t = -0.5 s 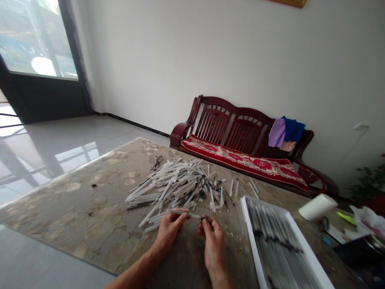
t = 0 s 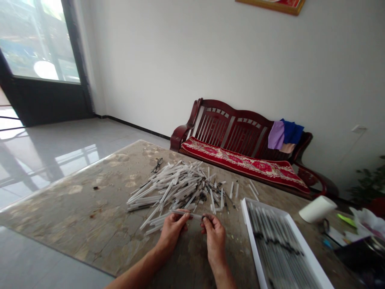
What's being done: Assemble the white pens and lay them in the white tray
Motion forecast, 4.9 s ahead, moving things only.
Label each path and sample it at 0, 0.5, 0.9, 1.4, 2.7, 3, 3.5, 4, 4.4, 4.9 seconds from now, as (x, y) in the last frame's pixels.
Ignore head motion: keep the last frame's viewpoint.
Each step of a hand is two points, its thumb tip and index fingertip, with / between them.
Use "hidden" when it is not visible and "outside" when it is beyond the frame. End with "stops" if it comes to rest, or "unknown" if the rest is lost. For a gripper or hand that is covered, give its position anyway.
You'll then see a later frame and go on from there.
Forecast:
translucent white pen barrel: (188, 214) (196, 209) (199, 207) (199, 209) (197, 207) (200, 209) (204, 220) (197, 226) (191, 213) (197, 209)
small black pen tip: (204, 217) (211, 214) (211, 214) hidden hidden hidden hidden hidden hidden hidden
left hand: (191, 213)/(190, 213) (200, 207)/(198, 209) (203, 206)/(200, 207) (202, 207)/(200, 208) (202, 207)/(199, 210) (203, 209)/(201, 211) (200, 219)/(205, 218) (198, 223)/(202, 226) (199, 216)/(200, 215) (197, 207)/(194, 207)
right hand: (204, 217)/(203, 216) (211, 211)/(208, 215) (214, 210)/(209, 217) (213, 211)/(209, 220) (212, 213)/(208, 221) (215, 213)/(213, 224) (211, 222)/(211, 234) (211, 213)/(208, 219) (219, 209)/(214, 208) (215, 213)/(213, 213)

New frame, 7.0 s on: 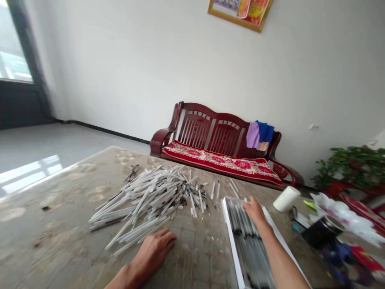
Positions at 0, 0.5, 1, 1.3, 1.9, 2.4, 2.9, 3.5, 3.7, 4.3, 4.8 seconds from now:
translucent white pen barrel: hidden hidden hidden (151, 224) (163, 217) (160, 222) (167, 224) (173, 218) (169, 224) (162, 217) (162, 216)
thin black ink refill: hidden hidden hidden hidden (194, 209) (194, 219) (193, 213) hidden hidden hidden hidden
left hand: (173, 241)/(176, 245) (140, 230)/(145, 226) (141, 231)/(145, 228) (145, 224)/(149, 225) (165, 220)/(166, 223) (160, 215)/(160, 219) (164, 226)/(168, 223) (166, 228)/(169, 222) (168, 226)/(171, 222) (164, 216)/(166, 217) (162, 214)/(164, 218)
right hand: (243, 203)/(244, 198) (211, 207)/(209, 204) (179, 217)/(171, 216) (179, 213)/(175, 216) (204, 202)/(208, 198) (209, 216)/(210, 215) (208, 208)/(207, 208) (189, 219)/(188, 219) (187, 222)/(185, 222) (187, 202)/(187, 202) (187, 208)/(185, 207)

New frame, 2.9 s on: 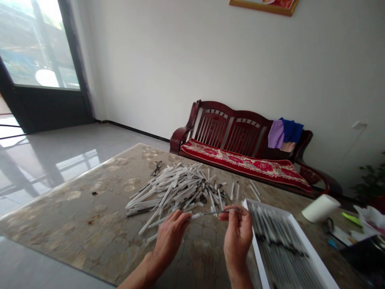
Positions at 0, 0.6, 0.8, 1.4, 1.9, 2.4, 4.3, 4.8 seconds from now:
translucent white pen barrel: (190, 218) (196, 214) (192, 219) (185, 212) (185, 211) (185, 210) (189, 214) (190, 213)
small black pen tip: hidden hidden hidden hidden (209, 207) (202, 213) (205, 220) (206, 220)
left hand: (188, 220)/(191, 218) (190, 222)/(193, 218) (192, 221)/(193, 218) (187, 211)/(188, 212) stops
right hand: (234, 209)/(231, 208) (212, 217)/(210, 216) (210, 220)/(207, 219) (207, 199)/(206, 200) (208, 206)/(206, 205) (202, 213)/(203, 213) (208, 215)/(202, 226) (210, 219)/(203, 224)

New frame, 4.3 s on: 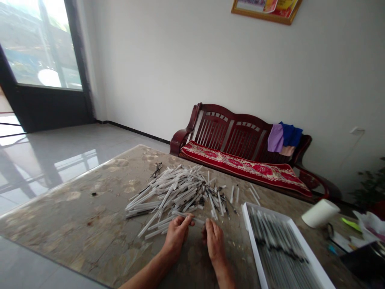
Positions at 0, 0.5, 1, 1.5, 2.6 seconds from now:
right hand: (208, 219)/(202, 229) (210, 222)/(203, 228) (208, 223)/(204, 231) (209, 222)/(204, 233) (204, 222)/(202, 240)

